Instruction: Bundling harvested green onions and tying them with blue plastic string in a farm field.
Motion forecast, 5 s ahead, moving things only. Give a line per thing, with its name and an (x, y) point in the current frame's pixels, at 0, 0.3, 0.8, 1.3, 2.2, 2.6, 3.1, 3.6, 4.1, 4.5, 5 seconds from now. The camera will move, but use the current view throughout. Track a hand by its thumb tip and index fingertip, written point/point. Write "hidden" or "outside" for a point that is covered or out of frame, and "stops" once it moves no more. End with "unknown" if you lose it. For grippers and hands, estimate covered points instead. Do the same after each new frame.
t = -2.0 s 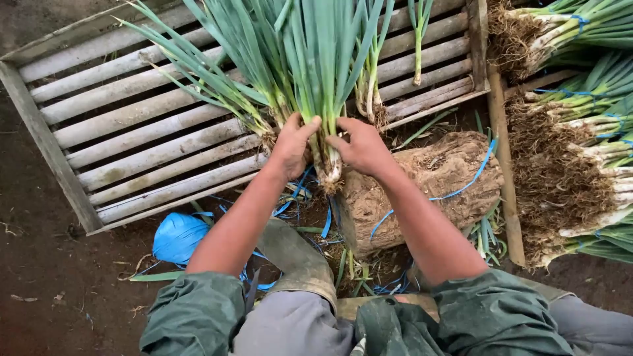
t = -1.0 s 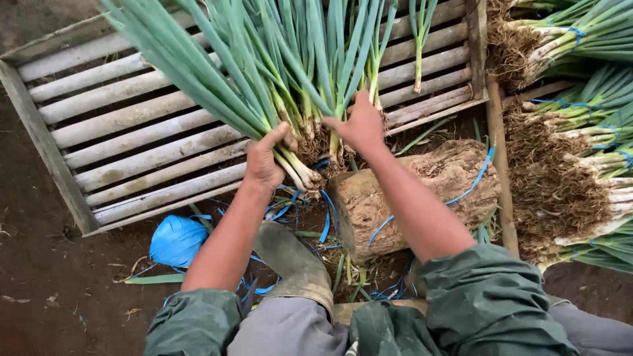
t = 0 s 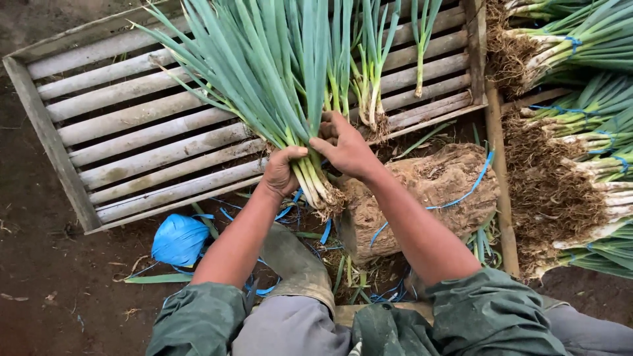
bunch of green onions: (267, 94) (246, 97) (257, 93) (234, 90) (222, 88) (229, 102) (240, 86) (152, 108) (182, 114) (198, 101) (198, 102)
left hand: (300, 160)/(305, 143) (306, 156)/(308, 110) (311, 147)/(306, 126) (298, 135)/(291, 113) (294, 139)/(288, 120) (295, 150)/(288, 129) (278, 150)/(266, 129) (245, 152)/(225, 115) (253, 152)/(242, 117) (263, 141)/(261, 108) (280, 139)/(273, 119)
right hand: (313, 138)/(314, 119) (328, 122)/(334, 112) (314, 134)/(308, 124) (309, 173)/(309, 151) (300, 168)/(308, 142) (252, 175)/(273, 121) (262, 153)/(273, 116) (341, 108)/(358, 93) (349, 121)/(355, 115) (316, 155)/(313, 143) (288, 167)/(285, 152)

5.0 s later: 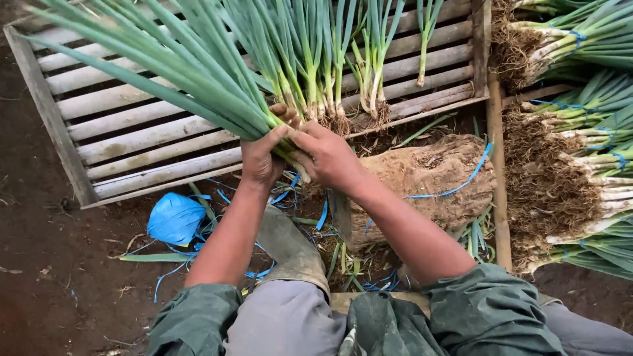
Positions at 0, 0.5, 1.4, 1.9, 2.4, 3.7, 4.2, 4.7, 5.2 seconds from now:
bunch of green onions: (203, 84) (149, 93) (200, 71) (341, 95) (611, 300) (512, 162) (502, 159) (438, 150) (367, 156)
green onion leaf: hidden hidden hidden hidden hidden hidden (618, 154) (553, 151) (469, 147)
left hand: (283, 125)/(277, 105) (230, 124)/(216, 101) (260, 125)/(260, 88) (361, 156)/(347, 95) outside/(614, 310) (525, 220)/(493, 157) (517, 207)/(484, 149) (457, 196)/(416, 132) (407, 190)/(357, 131)
right hand: (291, 152)/(288, 138) (316, 121)/(321, 109) (317, 135)/(322, 114) (422, 228)/(436, 184) (528, 331)/(558, 305) (516, 235)/(518, 228) (518, 224)/(514, 228) (487, 213)/(472, 218) (431, 203)/(418, 208)

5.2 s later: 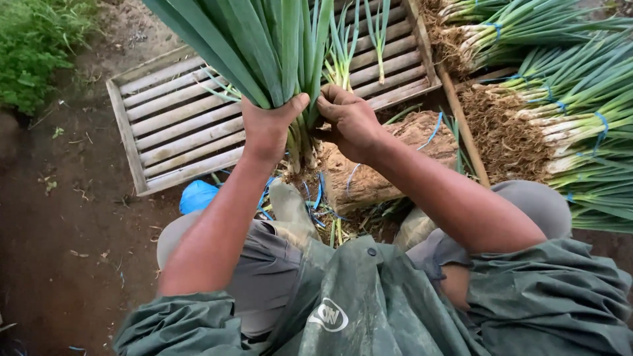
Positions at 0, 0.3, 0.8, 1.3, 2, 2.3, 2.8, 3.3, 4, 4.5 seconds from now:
bunch of green onions: (267, 64) (264, 65) (247, 61) (183, 54) (375, 102) (376, 108) (360, 108) (362, 107) (389, 115) (387, 117)
strip of blue plastic string: (420, 146) (420, 146) (420, 146) (420, 146) (435, 156) (453, 145) (442, 159) (365, 162) stops
green onion leaf: (319, 49) (315, 50) (303, 65) (321, 174) hidden hidden hidden hidden hidden hidden
left hand: (309, 97)/(271, 62) (305, 92)/(263, 60) (294, 93)/(262, 70) (227, 69)/(208, 44) (403, 136)/(385, 124) (399, 143)/(384, 141) (390, 144)/(371, 138) (388, 142)/(351, 140) (405, 154)/(371, 142) (388, 161)/(374, 152)
right hand: (316, 94)/(313, 102) (310, 91)/(308, 102) (307, 70)/(306, 84) (342, 203)/(347, 204) (417, 162)/(421, 155) (401, 166)/(406, 158) (386, 163)/(387, 156) (389, 161)/(382, 150) (402, 154)/(400, 151) (399, 149)/(398, 142)

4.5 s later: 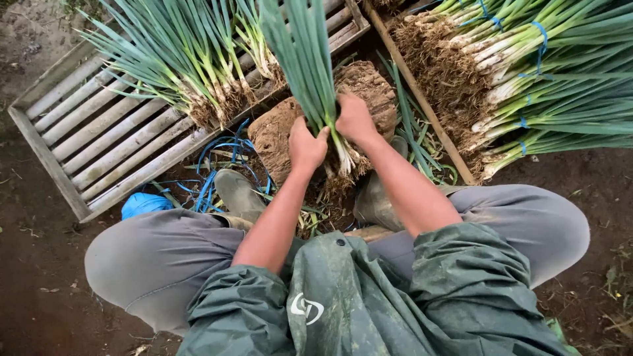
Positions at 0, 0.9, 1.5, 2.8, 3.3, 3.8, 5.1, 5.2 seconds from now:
green onion stalk: hidden hidden hidden hidden (168, 75) (165, 81) (240, 66) (271, 68)
left hand: (328, 130)/(313, 123) (305, 138)/(304, 134) (315, 136)/(318, 126) (248, 110)/(254, 123) (199, 104)/(191, 108) (185, 110)/(187, 115) (281, 117)/(268, 110) (300, 117)/(290, 110)
right hand: (337, 114)/(335, 107) (357, 112)/(357, 109) (359, 107)/(359, 99) (355, 60)/(358, 80) (323, 61)/(322, 51) (305, 55)/(303, 46) (305, 101)/(300, 76) (313, 106)/(307, 78)

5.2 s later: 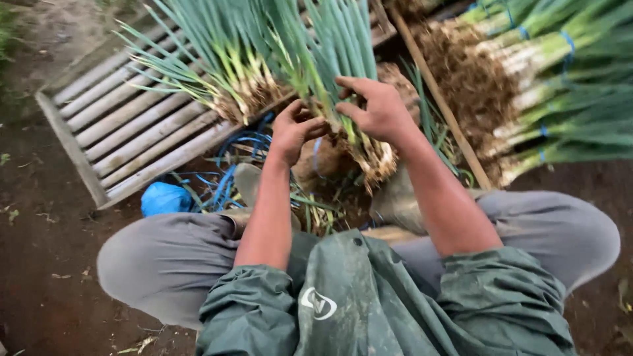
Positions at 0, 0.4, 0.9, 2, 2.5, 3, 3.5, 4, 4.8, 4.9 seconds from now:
left hand: (326, 119)/(317, 111) (364, 147)/(357, 134) (358, 142)/(350, 132) (355, 141)/(350, 140) (362, 138)/(343, 138) (373, 140)/(351, 139) stops
right hand: (342, 108)/(339, 82) (366, 129)/(364, 111) (366, 134)/(367, 119) (364, 133)/(369, 125) (385, 141)/(398, 138) (379, 191)/(382, 188) (378, 189)/(374, 193) (361, 203)/(374, 192) (371, 204)/(383, 199) (375, 194)/(389, 185)

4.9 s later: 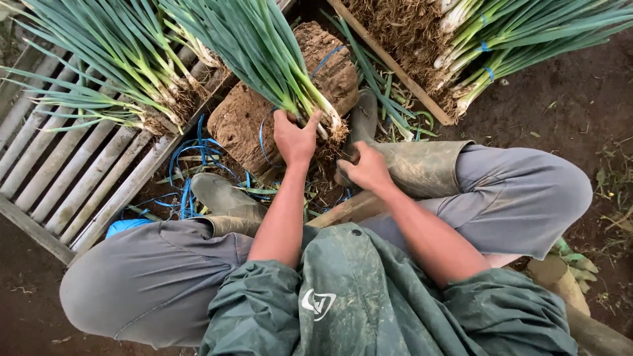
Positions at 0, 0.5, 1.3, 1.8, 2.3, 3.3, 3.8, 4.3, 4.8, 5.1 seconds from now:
bunch of green onions: (269, 61) (267, 63) (270, 66) (269, 73) (268, 71) (267, 73) (266, 73) (269, 73) (268, 72) (262, 73)
left hand: (315, 111)/(294, 118) (315, 112)/(294, 119) (316, 110)/(294, 118) (303, 156)/(297, 158) (307, 169)/(307, 163) (302, 170)/(309, 168) (318, 165)/(326, 170) (320, 171)/(318, 174) stops
right hand: (340, 164)/(352, 150) (341, 152)/(341, 161) (326, 200)/(331, 180) (344, 165)/(342, 155) (334, 135)/(321, 118) (314, 146)/(307, 131) stops

